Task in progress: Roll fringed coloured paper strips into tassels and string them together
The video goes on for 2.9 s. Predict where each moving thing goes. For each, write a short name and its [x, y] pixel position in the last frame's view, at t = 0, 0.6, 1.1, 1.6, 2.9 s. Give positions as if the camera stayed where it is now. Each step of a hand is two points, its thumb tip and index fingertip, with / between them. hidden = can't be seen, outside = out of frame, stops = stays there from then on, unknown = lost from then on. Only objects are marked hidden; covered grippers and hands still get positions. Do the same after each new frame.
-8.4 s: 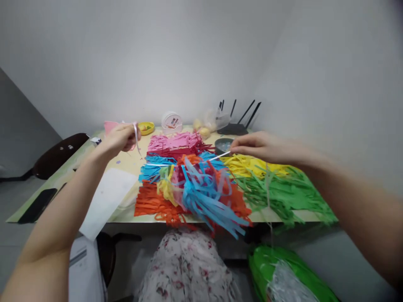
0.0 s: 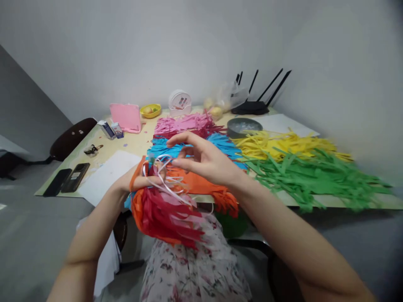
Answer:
multicoloured paper tassel garland on white string: [164, 208] [150, 201] [146, 193] [163, 196] [125, 184]
left hand: [169, 182]/[161, 181] [149, 180]/[141, 179] [143, 176]/[136, 175] [155, 172]/[152, 170] unknown
right hand: [167, 167]/[162, 157] [171, 186]/[184, 188] [170, 183]/[180, 188] [170, 177]/[169, 181] [133, 186]/[121, 170]

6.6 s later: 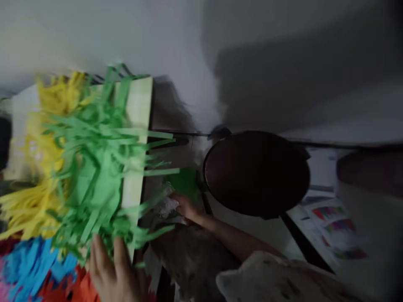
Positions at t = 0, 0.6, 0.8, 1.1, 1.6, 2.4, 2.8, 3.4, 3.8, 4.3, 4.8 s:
green plastic bag: [181, 189] [244, 180] [249, 176] [253, 174] [246, 177] [246, 167] [257, 160] [271, 161] [255, 159] stops
bundle of white strings: [167, 204] [248, 178] [248, 178] [246, 180] [248, 178] [258, 158] [244, 179] [264, 181] stops
left hand: [133, 255]/[120, 233] [225, 281]/[216, 252] [223, 218]/[210, 194] [211, 217]/[217, 205] [223, 224]/[212, 204] [200, 227]/[201, 210] [202, 222]/[202, 203] outside outside outside outside
right hand: [168, 201]/[167, 197] [299, 218]/[295, 206] [315, 235]/[301, 220] [286, 221]/[286, 186] [294, 199]/[255, 181] [263, 188]/[261, 170] [251, 199]/[250, 183] [309, 254]/[317, 256] outside outside outside

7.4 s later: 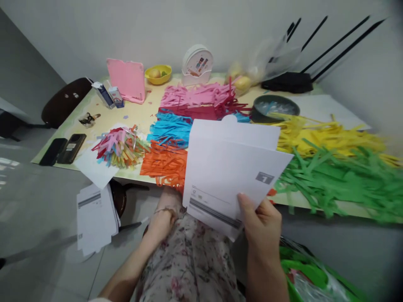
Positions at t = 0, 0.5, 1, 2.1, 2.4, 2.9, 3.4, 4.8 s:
flat white cardboard box: [230, 178] [217, 174] [203, 191] [194, 200] [195, 219] [197, 216] [197, 213] [194, 192]
left hand: [170, 213]/[173, 214] [139, 198]/[140, 198] [177, 168]/[172, 155] [180, 191]/[165, 195] [174, 202]/[155, 199] [177, 184]/[178, 182] [169, 179]/[166, 192] [172, 198]/[175, 196]
right hand: [237, 195]/[234, 194] [228, 193]/[224, 193] [220, 201]/[214, 197] [213, 211]/[206, 208] [207, 220]/[197, 209] [218, 189]/[209, 188] [225, 180]/[223, 197] [212, 186]/[223, 171]

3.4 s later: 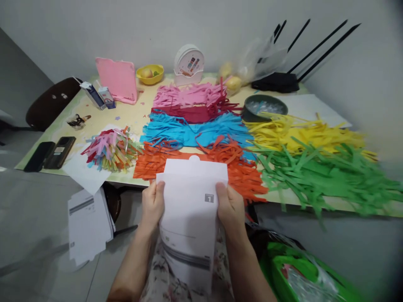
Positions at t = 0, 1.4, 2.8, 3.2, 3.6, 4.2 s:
flat white cardboard box: [191, 220] [188, 198] [189, 226] [188, 237] stops
left hand: [162, 183]/[161, 197] [166, 203]/[170, 200] [165, 191]/[161, 185] [160, 196]/[169, 200] [176, 194]/[183, 189] [178, 192]/[182, 192]
right hand: [218, 182]/[217, 199] [206, 189]/[217, 173] [215, 193]/[215, 188] [216, 199]/[207, 205] [201, 198]/[194, 200] [196, 196]/[188, 199]

